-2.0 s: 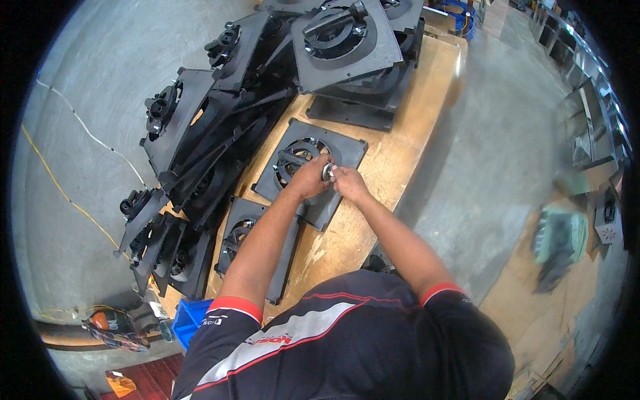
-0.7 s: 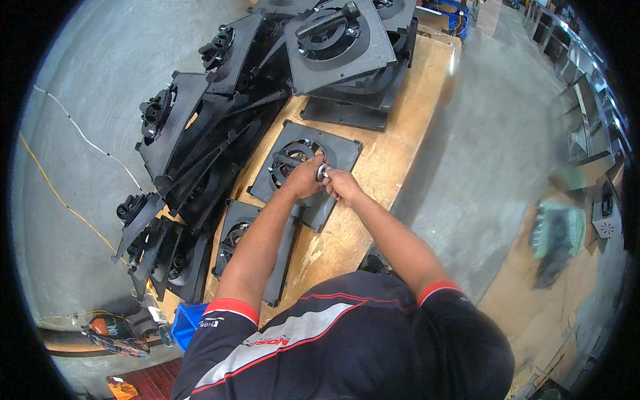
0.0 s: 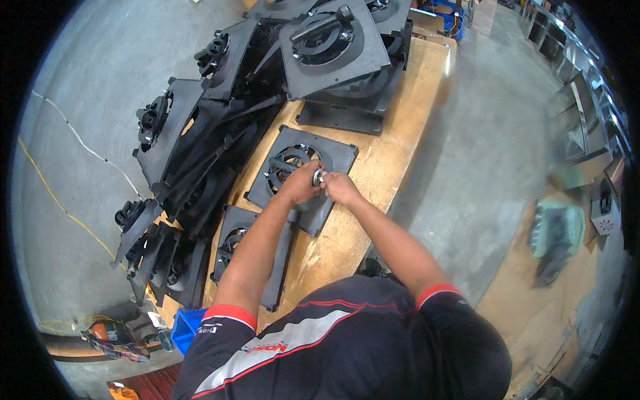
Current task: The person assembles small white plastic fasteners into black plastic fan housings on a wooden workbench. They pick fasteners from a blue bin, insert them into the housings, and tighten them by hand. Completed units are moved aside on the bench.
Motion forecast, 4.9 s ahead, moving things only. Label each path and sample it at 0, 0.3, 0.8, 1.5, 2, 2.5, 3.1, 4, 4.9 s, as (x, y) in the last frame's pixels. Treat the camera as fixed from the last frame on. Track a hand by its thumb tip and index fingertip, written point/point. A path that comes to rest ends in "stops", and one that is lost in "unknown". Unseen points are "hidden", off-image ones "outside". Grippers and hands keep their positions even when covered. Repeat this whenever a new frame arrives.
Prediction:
black square housing with round centre: (300, 174) (301, 173) (301, 174) (300, 175) (300, 175) (294, 181) (315, 190) (361, 207) (480, 237)
black square housing with round centre: (251, 255) (251, 255) (251, 255) (251, 255) (251, 255) (251, 255) (251, 255) (236, 254) (417, 144)
small brass fastener with white end: (322, 179) (322, 179) (320, 179) (321, 178) (323, 176) (335, 185) (350, 196) (391, 236) hidden
left hand: (321, 190)/(321, 167) (321, 189)/(322, 167) (320, 189)/(320, 167) (320, 190)/(321, 166) (314, 190)/(314, 159) (321, 379)/(336, 376) (214, 282)/(203, 273) (224, 252)/(205, 249) (402, 137)/(386, 122)
right hand: (323, 173)/(324, 184) (322, 174)/(320, 187) (322, 177)/(329, 181) (321, 178)/(324, 184) (321, 174)/(324, 186) (302, 170)/(305, 158) (318, 184)/(318, 169) (374, 209)/(382, 196) (491, 238)/(493, 239)

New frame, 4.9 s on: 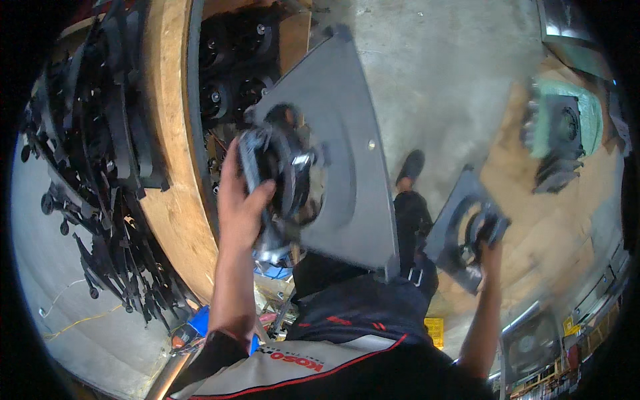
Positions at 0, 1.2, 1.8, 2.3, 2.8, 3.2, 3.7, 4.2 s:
black square housing with round centre: (468, 230) (427, 214) (421, 205) (416, 200) (334, 65) (286, 28) hidden hidden
black square housing with round centre: (315, 165) (209, 104) (206, 105) (215, 86) (215, 86) hidden hidden hidden
left hand: (268, 181)/(238, 138) (168, 126)/(161, 133) (164, 148)/(159, 153) (200, 110)/(196, 111) (333, 168)/(323, 159) (329, 162)/(322, 158) (342, 160)/(333, 157) (377, 236)/(368, 220)
right hand: (481, 243)/(487, 235) (415, 223)/(425, 220) (417, 211)/(427, 207) (423, 200)/(434, 194) (342, 87)/(337, 74) (258, 39)/(256, 40) (287, 90)/(278, 83) (549, 191)/(553, 177)

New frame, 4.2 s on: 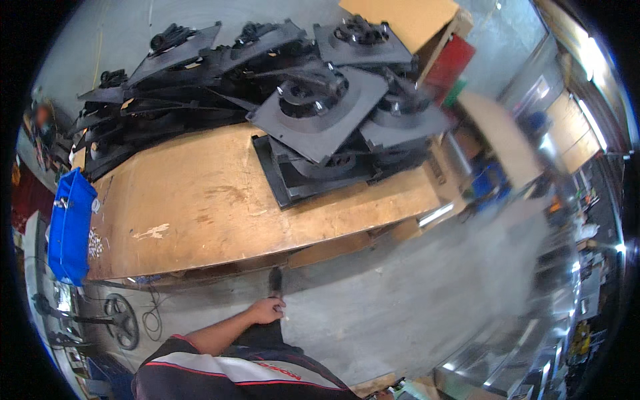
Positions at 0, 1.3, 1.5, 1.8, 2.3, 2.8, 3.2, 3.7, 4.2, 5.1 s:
black square housing with round centre: (317, 105) (336, 102) (293, 117) (218, 186) (189, 206) (178, 204) (179, 207) (176, 206) stops
left hand: (284, 315)/(284, 305) (121, 280)/(118, 275) (106, 264)/(104, 258) (103, 261)/(100, 256) (106, 260)/(103, 254) (115, 249)/(114, 246) (67, 227)/(68, 223) (85, 226)/(86, 227) (64, 230)/(67, 229) (104, 240)/(104, 238)
right hand: (374, 389)/(380, 385) (323, 79)/(327, 68) (262, 91)/(265, 76) (191, 171)/(194, 157) (163, 197)/(174, 184) (160, 208)/(162, 193) (164, 212)/(165, 200) (162, 212)/(163, 202) (162, 212)/(163, 202) (109, 236)/(114, 232)

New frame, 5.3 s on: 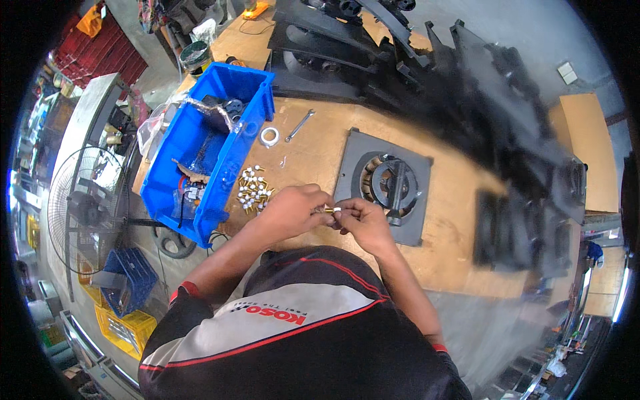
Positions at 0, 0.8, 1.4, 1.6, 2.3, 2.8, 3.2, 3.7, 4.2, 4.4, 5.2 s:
small brass fastener with white end: (333, 210) (353, 223) (424, 249) (420, 249) (390, 243) (388, 229) (394, 232) (384, 231) (382, 226) (382, 226) (403, 221)
round silver metal disc: hidden hidden hidden hidden (372, 233) (375, 219) (389, 221) (385, 219) (385, 218) (385, 218) (407, 216)
left hand: (327, 222)/(326, 205) (299, 171)/(297, 151) (233, 115)/(233, 111) (227, 111)/(226, 107) (367, 231)/(370, 226) (373, 208)/(378, 222) (389, 216)/(385, 223) (384, 213)/(384, 220) (391, 215)/(382, 220) (391, 214)/(383, 220) (412, 211)/(406, 217)
right hand: (337, 214)/(333, 209) (353, 229)/(351, 218) (421, 252)/(424, 247) (416, 252)/(420, 245) (390, 243)/(392, 238) (385, 229)/(388, 223) (389, 233)/(394, 227) (381, 233)/(386, 228) (377, 227)/(383, 225) (377, 227)/(382, 226) (405, 221)/(400, 220)

